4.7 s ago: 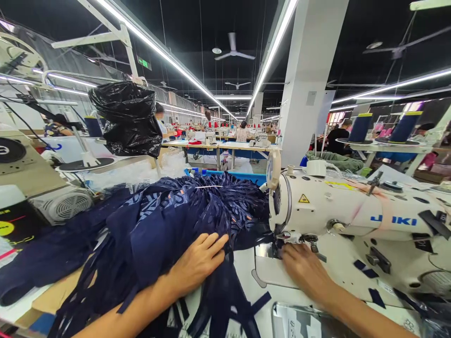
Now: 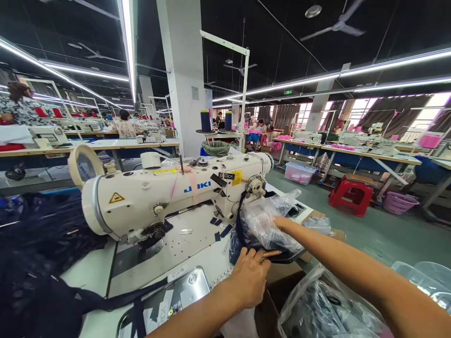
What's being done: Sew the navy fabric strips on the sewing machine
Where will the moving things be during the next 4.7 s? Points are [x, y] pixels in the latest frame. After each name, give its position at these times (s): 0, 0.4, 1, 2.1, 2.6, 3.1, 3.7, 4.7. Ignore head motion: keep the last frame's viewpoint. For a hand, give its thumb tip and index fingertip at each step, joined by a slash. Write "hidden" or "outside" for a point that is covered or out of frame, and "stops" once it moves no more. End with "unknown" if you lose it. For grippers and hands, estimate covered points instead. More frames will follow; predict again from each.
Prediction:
bunch of short navy fabric tabs: hidden hidden [293, 225] [200, 239] [200, 240] [202, 241] [215, 237] [215, 237]
navy fabric piece with straps: [123, 299] [123, 299] [123, 299] [123, 299] [137, 301] [143, 291] [143, 277] [151, 275]
small navy fabric tab: hidden hidden hidden hidden hidden hidden [166, 260] [148, 269]
left hand: [265, 281]/[268, 268] [264, 286]/[265, 269] [265, 280]/[273, 257] outside [92, 314]/[104, 320] [122, 299]/[120, 312] [123, 301]/[141, 289] [130, 311]/[141, 302]

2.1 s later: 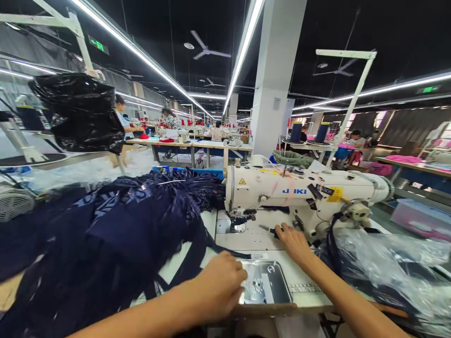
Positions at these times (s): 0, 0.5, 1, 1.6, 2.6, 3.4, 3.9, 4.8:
bunch of short navy fabric tabs: [276, 232] [276, 232] [275, 233] [287, 235] stops
navy fabric piece with straps: [222, 250] [230, 250] [235, 246] [233, 237] [235, 239] [235, 236] [236, 233] [235, 229]
small navy fabric tab: hidden hidden hidden [249, 234] [237, 234] [235, 230] [235, 228] [237, 227]
left hand: [243, 292]/[242, 293] [215, 240]/[218, 248] [230, 242]/[229, 249] [226, 244]/[235, 244] [228, 254]/[233, 252] [230, 247]/[236, 245] [232, 244]/[237, 241] [231, 241]/[238, 236]
right hand: [287, 236]/[278, 235] [277, 233]/[272, 228] [267, 222]/[265, 221] [252, 233]/[251, 237] [237, 232]/[239, 237] [242, 235]/[236, 235] [244, 231]/[235, 230] [243, 229]/[235, 227]

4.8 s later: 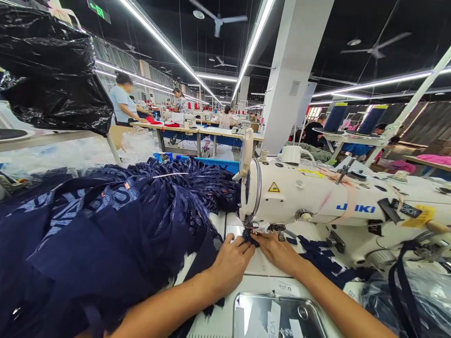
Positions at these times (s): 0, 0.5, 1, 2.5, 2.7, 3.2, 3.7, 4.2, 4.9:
navy fabric piece with straps: [248, 238] [245, 237] [247, 236] [243, 235] [243, 236] [244, 235] [243, 234] [231, 229] [231, 229]
navy fabric piece with straps: hidden hidden hidden hidden hidden hidden hidden [200, 280] [222, 280]
left hand: [245, 258]/[254, 251] [237, 248]/[246, 249] [234, 255]/[246, 251] [233, 238]/[237, 231] [232, 238]/[240, 232] [232, 237]/[242, 230] [234, 233]/[241, 229] [215, 236]/[222, 234] [222, 265]/[209, 281]
right hand: [260, 242]/[249, 238] [256, 249]/[246, 246] [257, 251]/[248, 250] unknown

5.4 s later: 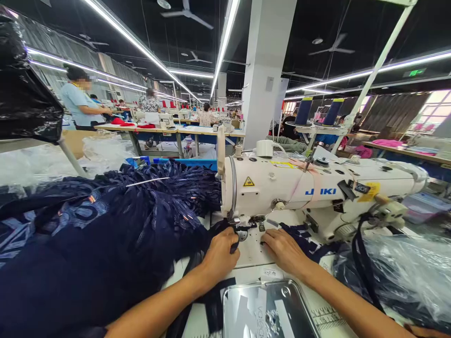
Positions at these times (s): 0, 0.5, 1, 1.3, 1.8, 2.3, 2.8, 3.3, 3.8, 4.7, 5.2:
navy fabric piece with straps: [231, 248] [235, 247] [232, 247] [232, 245] [231, 243] [231, 239] [231, 233] stops
small navy fabric tab: [263, 243] [246, 243] [237, 242] [236, 241] [234, 239] [234, 236] [235, 233] [234, 235] [233, 235] [233, 232] hidden
left hand: [235, 249]/[235, 257] [227, 273]/[238, 265] [230, 275]/[235, 266] [228, 274]/[235, 266] [228, 267]/[237, 259] [233, 258]/[236, 253] [234, 250]/[237, 245] [219, 253]/[231, 250] [219, 255]/[232, 248] [217, 252]/[232, 246] [216, 240]/[229, 238]
right hand: [267, 244]/[263, 250] [250, 246]/[249, 248] [238, 240]/[239, 246] [238, 240]/[239, 247] [244, 246]/[234, 247] [248, 241]/[233, 239] [248, 239]/[235, 234] [241, 245]/[234, 243] [242, 247]/[232, 247] [240, 248]/[233, 243] [241, 228]/[234, 232]

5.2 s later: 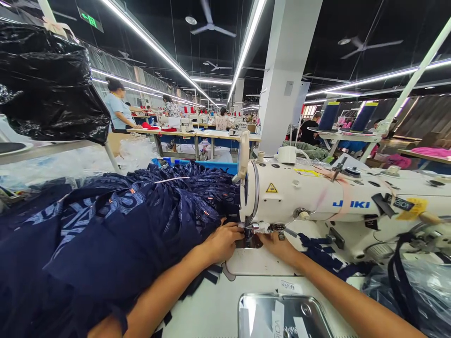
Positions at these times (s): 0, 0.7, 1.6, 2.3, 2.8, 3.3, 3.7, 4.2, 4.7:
navy fabric piece with straps: [247, 237] [246, 236] [244, 236] [230, 226] [230, 226] [230, 226] hidden hidden hidden
navy fabric piece with straps: hidden hidden hidden [232, 293] [243, 273] [259, 276] [249, 245] [250, 249] [249, 246]
small navy fabric tab: hidden hidden hidden hidden [284, 250] [267, 253] [265, 246] [257, 247] [252, 241]
left hand: [233, 241]/[245, 241] [233, 240]/[240, 232] [237, 235]/[243, 231] [218, 269]/[218, 280] [238, 261]/[232, 273] [253, 281]/[248, 288] [243, 259]/[251, 262] [244, 274]/[252, 270] [241, 269]/[248, 269]
right hand: [257, 232]/[250, 235] [257, 238]/[253, 240] [254, 237]/[252, 240] [273, 249]/[267, 251] [290, 247]/[292, 258] [271, 255]/[269, 258] [267, 250]/[268, 259] [264, 245]/[262, 251] [254, 242]/[254, 248]

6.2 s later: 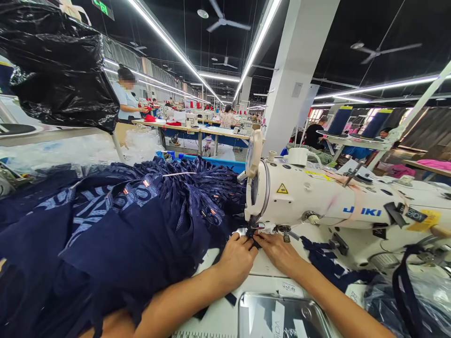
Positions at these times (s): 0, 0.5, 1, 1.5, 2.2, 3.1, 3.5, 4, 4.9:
navy fabric piece with straps: [252, 237] [251, 238] [250, 236] [251, 234] [250, 234] [249, 235] [248, 235] [247, 236] [234, 218]
left hand: [252, 254]/[253, 254] [241, 253]/[251, 254] [239, 250]/[250, 248] [237, 260]/[249, 249] [233, 244]/[249, 244] [238, 234]/[243, 228] [238, 233]/[243, 230] [240, 232]/[245, 228] [229, 260]/[223, 271]
right hand: [265, 245]/[252, 237] [262, 245]/[254, 240] [261, 248]/[251, 247] [260, 250]/[251, 248] [260, 251]/[251, 242] [259, 238]/[254, 235] [256, 237]/[253, 237] [255, 235]/[255, 241] [295, 237]/[293, 239]

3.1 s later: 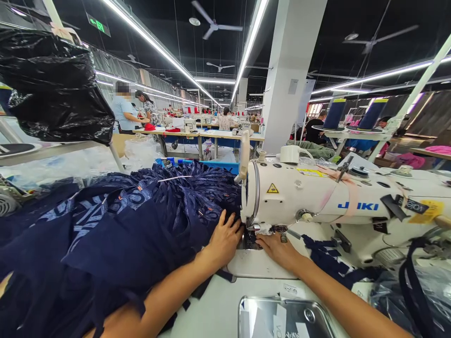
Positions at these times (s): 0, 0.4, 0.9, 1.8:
navy fabric piece with straps: [247, 238] [246, 238] [246, 239] [231, 221]
left hand: [237, 237]/[242, 231] [237, 236]/[242, 233] [239, 234]/[244, 230] [226, 265]/[221, 277]
right hand: [258, 239]/[254, 237] [256, 239]/[253, 238] [254, 237]/[255, 243] [294, 236]/[293, 239]

